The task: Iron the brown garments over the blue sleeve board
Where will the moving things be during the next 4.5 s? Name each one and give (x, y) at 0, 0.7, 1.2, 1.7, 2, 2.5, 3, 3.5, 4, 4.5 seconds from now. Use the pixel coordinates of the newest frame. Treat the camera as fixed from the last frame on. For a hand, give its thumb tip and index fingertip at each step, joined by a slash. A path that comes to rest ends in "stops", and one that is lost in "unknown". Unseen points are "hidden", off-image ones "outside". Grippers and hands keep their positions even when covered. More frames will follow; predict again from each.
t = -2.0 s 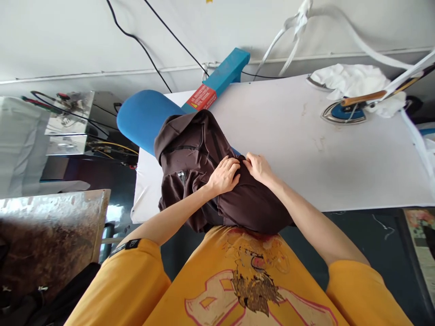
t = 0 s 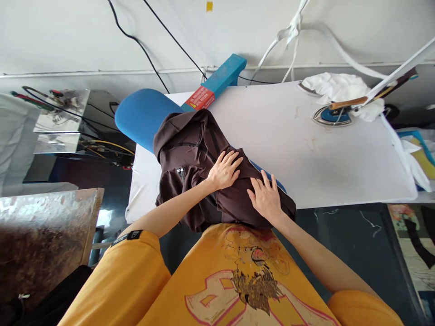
left hand: (239, 171)/(242, 158) (240, 178)/(241, 176) (240, 181)/(244, 181) (240, 180)/(250, 177) (239, 181)/(249, 178) (238, 182)/(250, 176) (233, 191)/(238, 176) (231, 193)/(235, 178) (207, 183)/(212, 169) (198, 189)/(207, 177)
right hand: (249, 190)/(250, 178) (248, 188)/(250, 176) (248, 190)/(251, 178) (269, 183)/(273, 182) (274, 184)/(279, 192) (252, 181)/(245, 170) (246, 187)/(242, 171) (236, 182)/(229, 170) (223, 190)/(214, 176) (224, 188)/(215, 178)

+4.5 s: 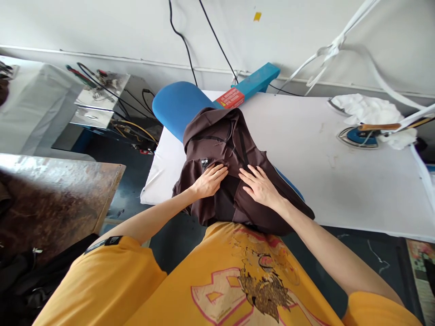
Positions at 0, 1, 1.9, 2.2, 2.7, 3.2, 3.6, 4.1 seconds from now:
left hand: (219, 182)/(229, 173) (200, 156)/(203, 148) (200, 123)/(197, 125) (214, 144)/(216, 140) (230, 185)/(236, 172) (228, 184)/(233, 174) (234, 177)/(234, 179) (259, 171)/(259, 170)
right hand: (245, 186)/(238, 175) (245, 187)/(238, 175) (244, 186)/(238, 174) (244, 186)/(238, 174) (244, 186)/(238, 175) (246, 190)/(240, 177) (246, 191)/(239, 176) (259, 191)/(252, 178)

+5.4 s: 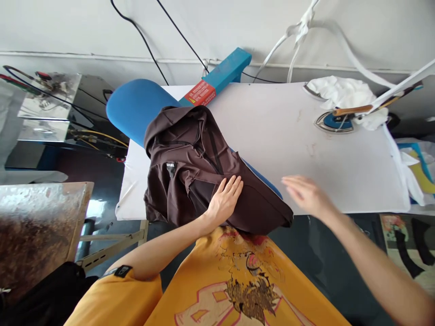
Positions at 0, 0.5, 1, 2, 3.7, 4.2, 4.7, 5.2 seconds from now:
brown hooded jacket: (206, 174) (214, 171) (214, 173) (192, 172) (211, 172) (212, 177) (203, 169) (184, 166)
blue steam iron with wooden handle: (336, 120) (336, 120) (336, 120) (336, 120) (336, 120) (311, 138) (280, 159) (241, 186)
left hand: (231, 197)/(244, 182) (238, 196)/(242, 183) (238, 197)/(242, 184) (200, 202)/(203, 213) (206, 196)/(213, 180) (206, 198)/(212, 182) (207, 196)/(214, 182) (188, 179)/(195, 173)

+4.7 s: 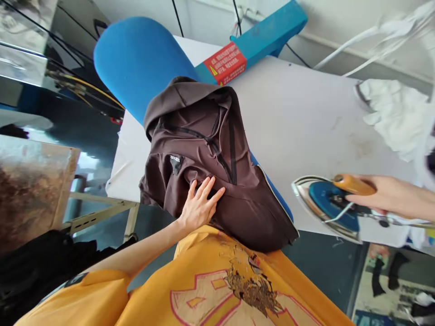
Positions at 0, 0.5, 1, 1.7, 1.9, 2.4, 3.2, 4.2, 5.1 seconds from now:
brown hooded jacket: (214, 170) (195, 168) (183, 163) (208, 162) (205, 158) (208, 160) (194, 150) (212, 172) (207, 159)
blue steam iron with wooden handle: (299, 181) (256, 204) (238, 198) (268, 208) (254, 200) (276, 203) (234, 186) (287, 212) (195, 185)
left hand: (213, 202)/(224, 189) (196, 184)/(206, 177) (166, 151)/(183, 151) (200, 199)/(218, 190) (201, 201)/(219, 191) (207, 207)/(225, 196) (188, 184)/(202, 181) (197, 191)/(199, 192) (66, 200)/(54, 201)

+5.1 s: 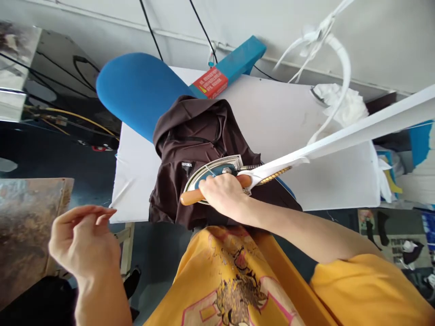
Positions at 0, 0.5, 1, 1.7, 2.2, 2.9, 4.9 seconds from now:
brown hooded jacket: (207, 156) (207, 156) (219, 166) (212, 158) (213, 157) (209, 142) (256, 167)
blue steam iron with wooden handle: (214, 179) (289, 177) (313, 179) (263, 166) (281, 174) (239, 151) hidden
left hand: (106, 210)/(98, 212) (239, 155)/(243, 157) (254, 154)/(254, 152) (227, 152)/(230, 155) (230, 174)/(237, 167) (209, 153)/(216, 142) (273, 173)/(271, 174)
right hand: (210, 187)/(209, 191) (295, 182)/(290, 183) (320, 192)/(313, 195) (271, 183)/(268, 190) (302, 193)/(288, 190) (248, 174)/(243, 179) unknown

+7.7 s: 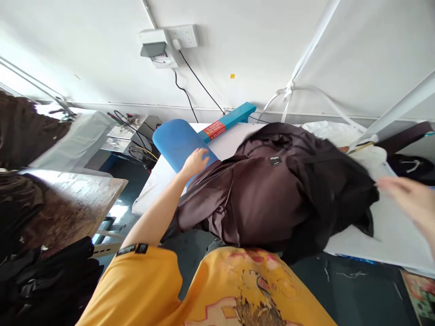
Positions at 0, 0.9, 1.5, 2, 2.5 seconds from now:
brown hooded jacket: (272, 190) (268, 205) (265, 209) (263, 207) (261, 212)
left hand: (209, 157)/(209, 150) (184, 195)/(185, 200) (181, 204)/(179, 208) (195, 204)/(194, 209) (185, 206)/(186, 210)

